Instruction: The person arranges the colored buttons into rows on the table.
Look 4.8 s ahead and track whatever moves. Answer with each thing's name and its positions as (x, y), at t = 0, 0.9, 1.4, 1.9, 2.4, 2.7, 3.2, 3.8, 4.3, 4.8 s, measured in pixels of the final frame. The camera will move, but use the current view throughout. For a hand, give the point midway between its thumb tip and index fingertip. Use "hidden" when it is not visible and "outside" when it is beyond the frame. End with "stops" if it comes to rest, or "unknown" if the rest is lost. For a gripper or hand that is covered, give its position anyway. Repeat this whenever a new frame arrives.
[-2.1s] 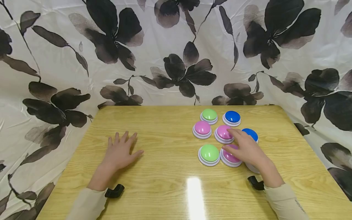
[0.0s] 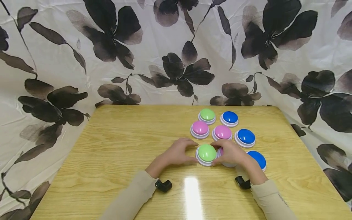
green button with white base: (206, 154) (205, 155) (198, 153) (187, 147) (180, 140) (178, 134) (179, 130) stops
left hand: (192, 152) (196, 155) (190, 153) (178, 147) (172, 140) (170, 135) (171, 129) stops
right hand: (204, 154) (202, 155) (194, 154) (184, 148) (178, 141) (176, 136) (177, 130) stops

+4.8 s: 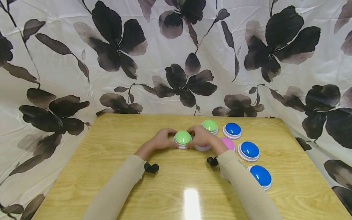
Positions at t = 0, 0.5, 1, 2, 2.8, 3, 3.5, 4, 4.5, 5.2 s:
pink button with white base: (202, 142) (202, 142) (202, 142) (202, 142) (204, 141) (204, 142) (204, 138) (194, 133) (178, 131) (165, 131)
left hand: (174, 138) (174, 138) (176, 134) (192, 137) (193, 140) (193, 140) (193, 136) (183, 130) (170, 130) (157, 130)
right hand: (180, 139) (181, 137) (191, 133) (201, 138) (200, 140) (200, 140) (200, 137) (191, 131) (177, 130) (164, 130)

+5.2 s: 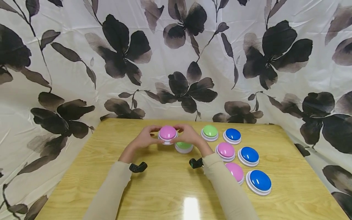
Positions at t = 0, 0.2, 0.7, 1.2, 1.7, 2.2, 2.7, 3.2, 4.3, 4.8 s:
pink button with white base: (168, 134) (166, 135) (165, 137) (164, 141) (165, 142) stops
left hand: (160, 134) (159, 135) (157, 137) (157, 140) (158, 142) stops
right hand: (166, 134) (165, 135) (164, 138) (163, 140) (164, 141) (163, 142) (163, 143) (164, 143) (183, 135) (194, 141)

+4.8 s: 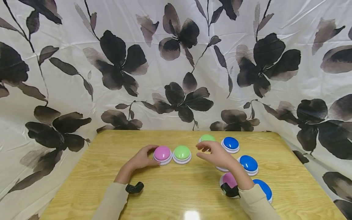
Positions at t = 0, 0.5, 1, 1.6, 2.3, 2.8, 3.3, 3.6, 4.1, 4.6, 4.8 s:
pink button with white base: (231, 183) (231, 183) (231, 183) (231, 183) (231, 184) (232, 183) (232, 182) (231, 181) (229, 180) (227, 178) (225, 177)
left hand: (155, 153) (165, 150) (195, 170) (216, 185) (218, 184) (221, 182) (223, 182) (222, 181) (219, 181) (215, 179) (214, 176)
right hand: (191, 150) (207, 158) (219, 168) (224, 176) (226, 182) (228, 182) (229, 181) (228, 179) (225, 179) (223, 177) (222, 176)

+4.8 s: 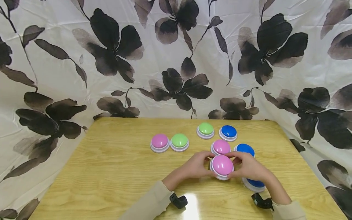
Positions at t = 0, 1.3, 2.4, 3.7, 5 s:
pink button with white base: (222, 166) (181, 155) (157, 151) (139, 137) (139, 136)
left hand: (211, 165) (174, 155) (151, 151) (133, 137) (132, 137)
right hand: (219, 165) (179, 154) (157, 150) (139, 137) (138, 136)

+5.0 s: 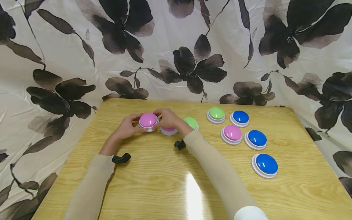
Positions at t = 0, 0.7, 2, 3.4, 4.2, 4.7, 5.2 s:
right hand: (148, 121) (149, 123) (149, 124) (150, 122) (182, 111) (192, 105) (216, 112)

